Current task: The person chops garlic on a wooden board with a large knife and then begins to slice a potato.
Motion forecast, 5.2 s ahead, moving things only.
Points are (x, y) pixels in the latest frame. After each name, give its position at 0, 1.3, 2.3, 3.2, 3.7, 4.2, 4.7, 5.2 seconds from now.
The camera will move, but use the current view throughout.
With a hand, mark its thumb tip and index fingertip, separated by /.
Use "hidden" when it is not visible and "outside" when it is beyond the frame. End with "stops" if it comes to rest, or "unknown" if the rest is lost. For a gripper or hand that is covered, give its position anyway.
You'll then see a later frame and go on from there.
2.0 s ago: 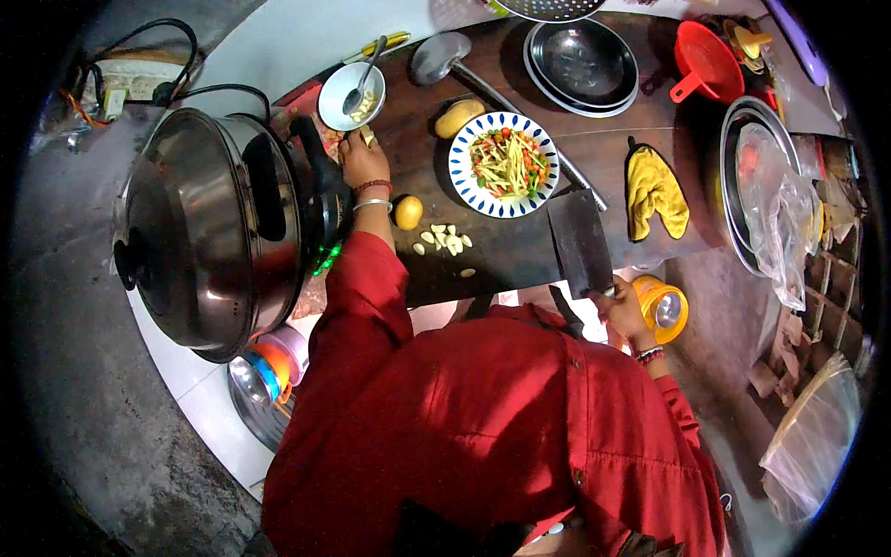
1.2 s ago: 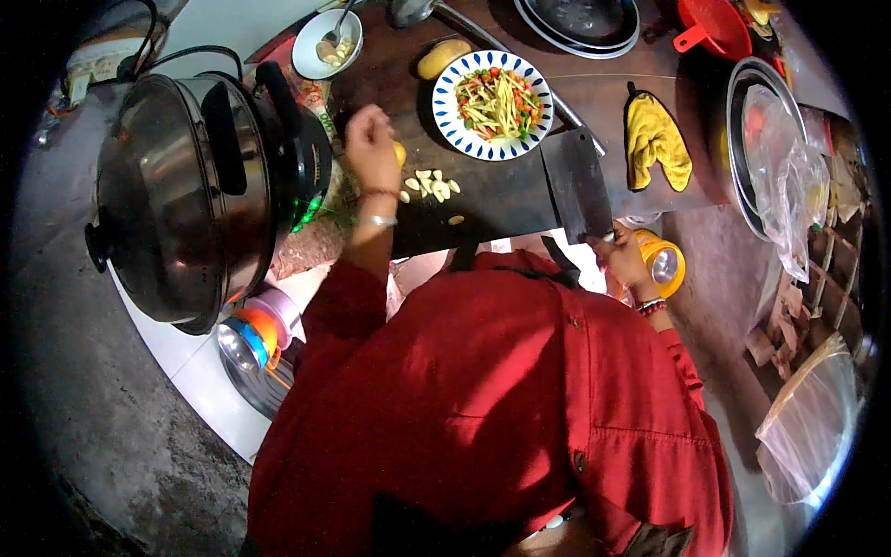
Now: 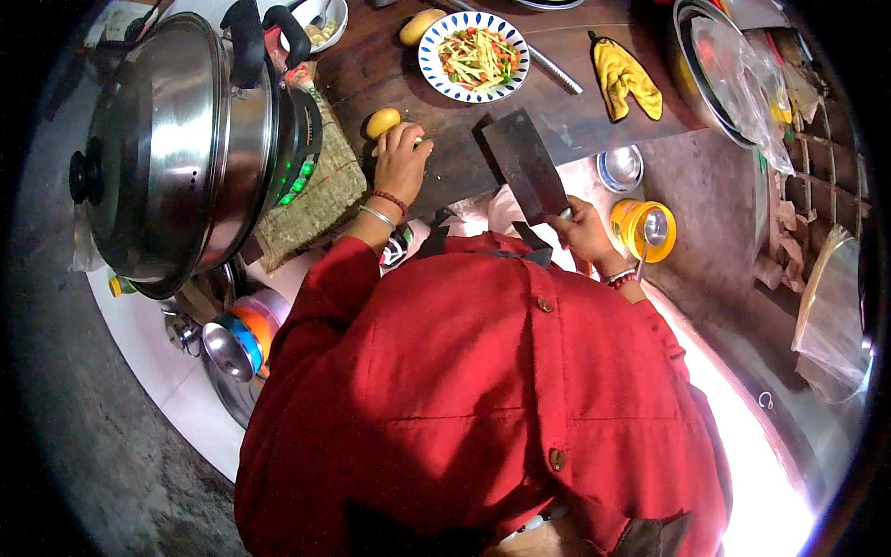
large cleaver: (526, 168) (487, 175) (486, 180) (490, 183) (494, 180) (495, 175) (488, 185) (496, 173)
peeled garlic clove: hidden hidden hidden hidden hidden (407, 164) (409, 163) (467, 179)
left hand: (426, 154)/(429, 146) (459, 177)/(461, 174) (460, 177)/(459, 176) (459, 176)/(460, 172) (460, 178)/(461, 174) (462, 176)/(463, 172) (414, 168)/(408, 160) (458, 184)/(464, 175)
right hand: (548, 219)/(546, 207) (521, 214)/(525, 204) (522, 219)/(527, 211) (518, 218)/(524, 211) (520, 218)/(523, 203) (526, 217)/(530, 205) (522, 228)/(525, 216) (529, 218)/(533, 205)

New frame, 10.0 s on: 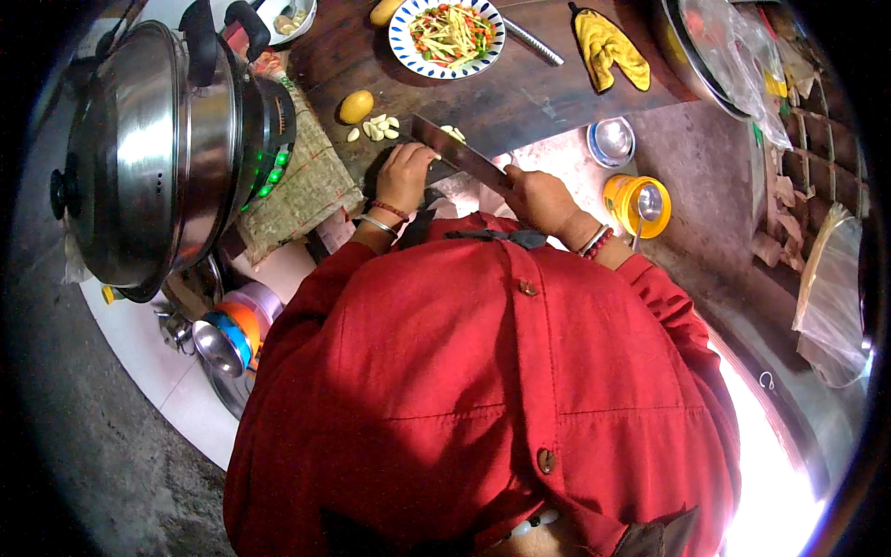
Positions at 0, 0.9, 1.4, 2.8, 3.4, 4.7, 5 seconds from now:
large cleaver: (464, 155) (465, 159) (469, 155) (495, 150) (476, 146) (452, 152) (451, 149)
peeled garlic clove: hidden hidden (393, 134) (393, 134) (412, 141) hidden hidden
left hand: (429, 159)/(431, 154) (428, 159)/(430, 153) (433, 156)/(436, 150) (438, 150)/(440, 144) (405, 148)/(410, 139) (425, 161)/(433, 153) (427, 158)/(435, 150)
right hand: (513, 189)/(511, 178) (507, 192)/(511, 182) (502, 191)/(509, 185) (540, 192)/(541, 181) (520, 186)/(523, 175) (503, 187)/(505, 176) (503, 186)/(505, 177)

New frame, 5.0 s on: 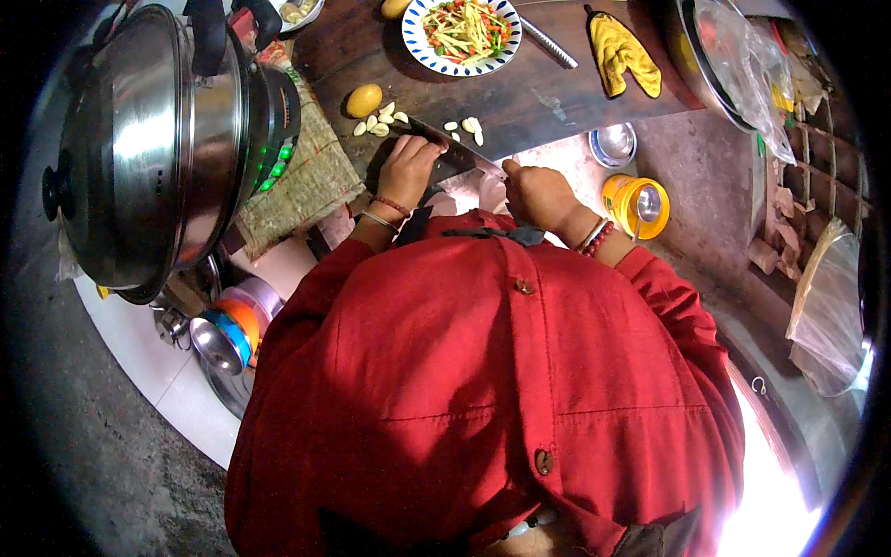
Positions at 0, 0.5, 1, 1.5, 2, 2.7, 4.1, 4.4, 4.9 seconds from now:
peeled garlic clove: (401, 117) (401, 117) (401, 117) (401, 117) (401, 117) (403, 117) hidden hidden (438, 153)
left hand: (433, 155)/(441, 147) (432, 157)/(438, 150) (433, 158)/(436, 152) (433, 158)/(437, 151) (434, 158)/(435, 150) (395, 121)/(400, 112) (429, 156)/(434, 148) stops

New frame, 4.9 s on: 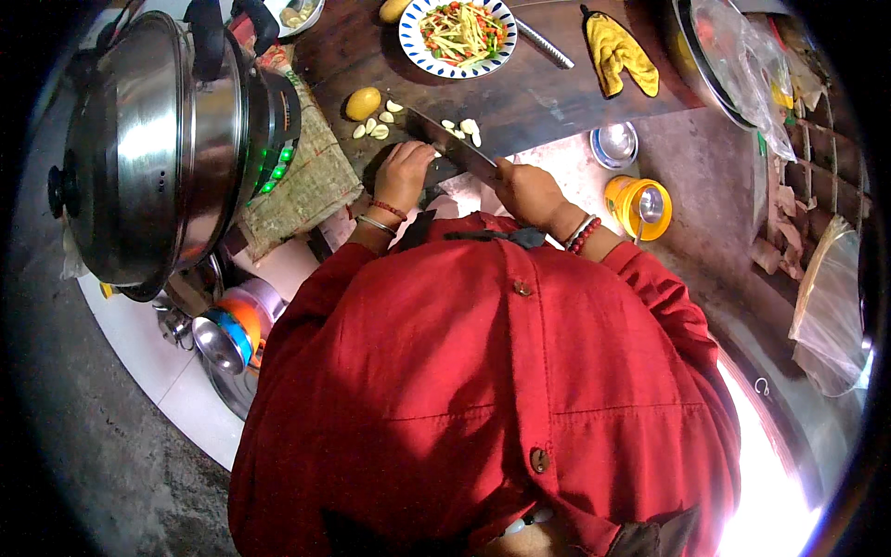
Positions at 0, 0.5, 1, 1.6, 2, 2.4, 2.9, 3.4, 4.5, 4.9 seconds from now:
large cleaver: (454, 148) (457, 151) (463, 146) (455, 151) (470, 137) (463, 159) (475, 137) (461, 151) stops
peeled garlic clove: (394, 106) (394, 106) (394, 106) (394, 106) (394, 106) (400, 108) (442, 138) (444, 152) stops
left hand: (430, 157)/(431, 150) (428, 157)/(430, 149) (428, 157)/(431, 149) (429, 158)/(430, 150) (433, 158)/(434, 152) (395, 115)/(397, 105) (430, 147)/(435, 139) (434, 158)/(438, 151) stops

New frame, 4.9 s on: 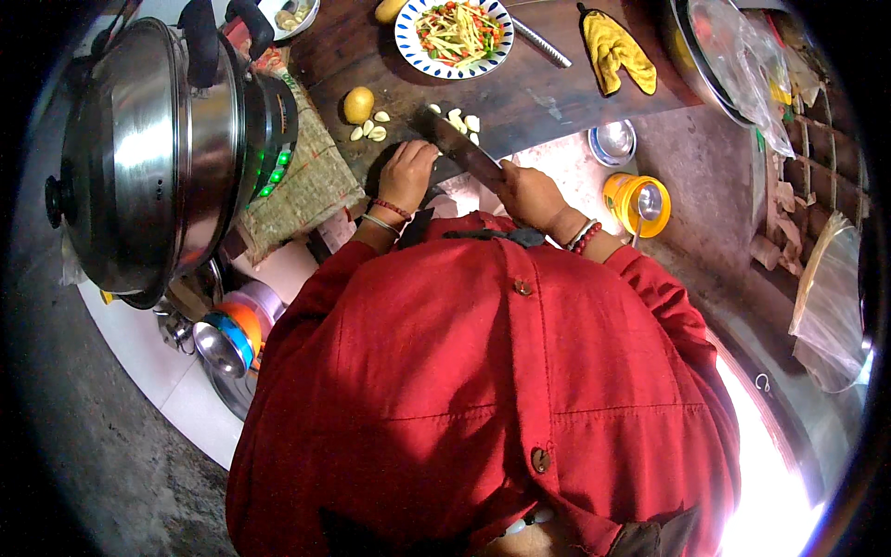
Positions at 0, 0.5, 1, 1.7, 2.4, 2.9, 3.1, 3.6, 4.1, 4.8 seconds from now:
peeled garlic clove: (381, 117) (381, 117) (381, 117) (407, 135) (432, 155) (432, 156) (432, 155) stops
left hand: (431, 159)/(436, 149) (432, 157)/(433, 149) (433, 158)/(435, 149) (386, 122)/(391, 112) (420, 163)/(428, 152) (421, 163)/(429, 152) (424, 161)/(429, 151) (423, 159)/(426, 151) stops

